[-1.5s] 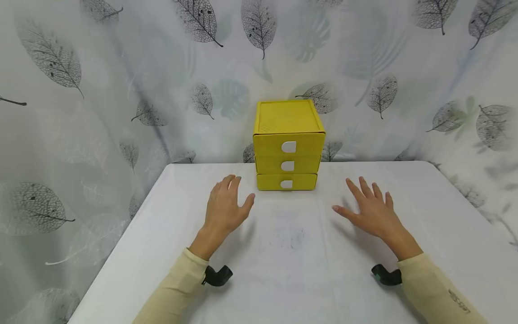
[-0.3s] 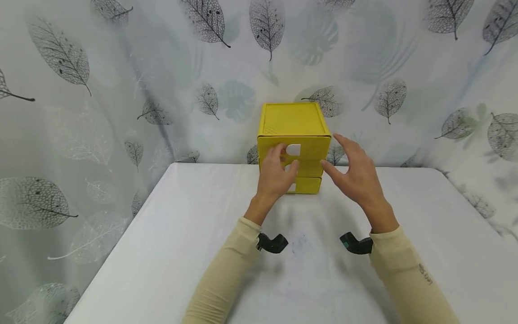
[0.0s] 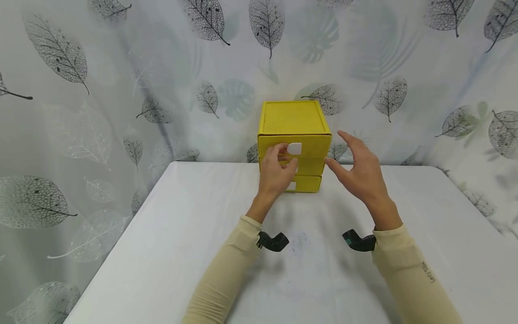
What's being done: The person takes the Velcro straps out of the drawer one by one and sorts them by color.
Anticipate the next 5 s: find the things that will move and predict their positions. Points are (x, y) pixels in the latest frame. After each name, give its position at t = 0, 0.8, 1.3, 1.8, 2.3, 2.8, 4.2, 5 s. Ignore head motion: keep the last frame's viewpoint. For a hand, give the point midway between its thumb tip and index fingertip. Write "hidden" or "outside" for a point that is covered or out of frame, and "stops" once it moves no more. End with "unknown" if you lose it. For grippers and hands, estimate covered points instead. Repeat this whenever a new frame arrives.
yellow drawer with white tab: (295, 147) (296, 157) (296, 158) (294, 161) (295, 170) (295, 174) stops
red Velcro strap roll: hidden (311, 150) (311, 150) (311, 150) (311, 150) (311, 150) (315, 189) (312, 183)
left hand: (294, 153) (298, 166) (302, 166) (301, 174) (304, 189) (302, 200) (303, 213) (301, 215)
right hand: (335, 146) (327, 152) (328, 157) (325, 159) (324, 159) (322, 163) (314, 193) (312, 184)

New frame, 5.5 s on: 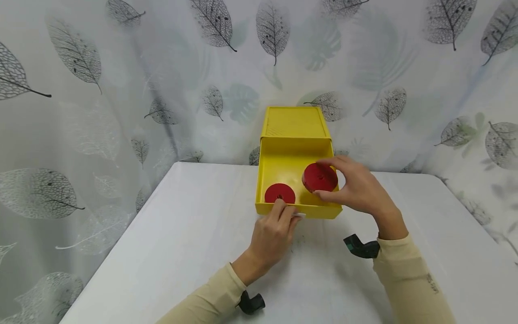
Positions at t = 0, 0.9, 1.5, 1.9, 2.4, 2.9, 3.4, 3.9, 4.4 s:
red Velcro strap roll: (320, 178) (336, 171) (341, 170) (344, 171) (351, 172) (366, 173) (371, 175) (366, 179) (364, 184)
right hand: (319, 180) (334, 174) (338, 172) (340, 173) (347, 172) (361, 174) (367, 175) (364, 179) (362, 185)

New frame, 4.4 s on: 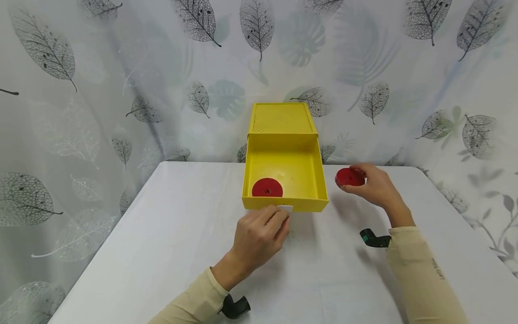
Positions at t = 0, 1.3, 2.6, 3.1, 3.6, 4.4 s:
red Velcro strap roll: (350, 178) (346, 189) (344, 195) stops
left hand: (291, 219) (301, 261) (296, 252) (296, 252) (299, 244) (295, 222)
right hand: (348, 179) (347, 191) (345, 189) (344, 169) (322, 161) (277, 174)

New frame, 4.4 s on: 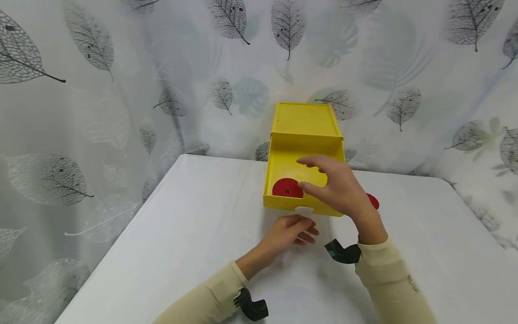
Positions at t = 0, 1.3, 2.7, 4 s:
red Velcro strap roll: (287, 189) (283, 188) (300, 188) (333, 170)
right hand: (302, 176) (282, 186) (300, 181) (337, 161)

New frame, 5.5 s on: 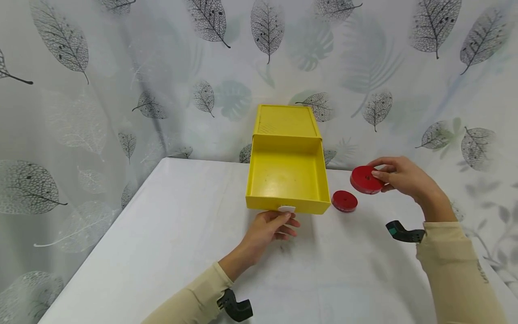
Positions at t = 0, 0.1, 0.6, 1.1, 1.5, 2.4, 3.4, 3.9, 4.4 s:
yellow drawer with white tab: (287, 176) (287, 176) (287, 176) (287, 176) (287, 176) (287, 176) (287, 171) (288, 165) (286, 158)
red Velcro strap roll: (367, 179) (368, 179) (372, 185) (373, 188) (371, 192) (368, 200) stops
left hand: (295, 217) (295, 217) (295, 217) (295, 217) (294, 217) (294, 217) (295, 205) (295, 189) (295, 177)
right hand: (372, 171) (374, 171) (379, 179) (380, 182) (380, 187) (379, 195) (380, 190) (359, 171) (342, 169)

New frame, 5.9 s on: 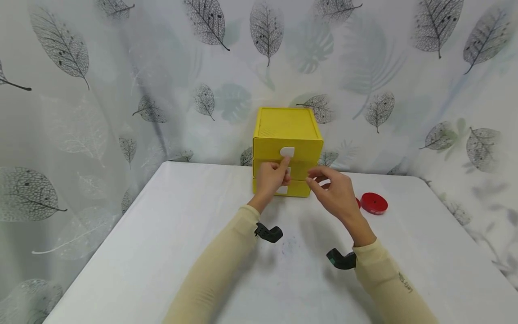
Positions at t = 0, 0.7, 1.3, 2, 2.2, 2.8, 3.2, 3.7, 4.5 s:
yellow drawer with white tab: (295, 171) (289, 170) (289, 174) (286, 179) (286, 182) (286, 189) (287, 194) (287, 198) (287, 202)
left hand: (291, 167) (287, 169) (286, 173) (286, 187) (286, 191) (288, 203) (286, 215) (286, 226) (286, 233)
right hand: (311, 177) (309, 178) (308, 178) (308, 177) (309, 177) (312, 176) (308, 180) (306, 183) (297, 206)

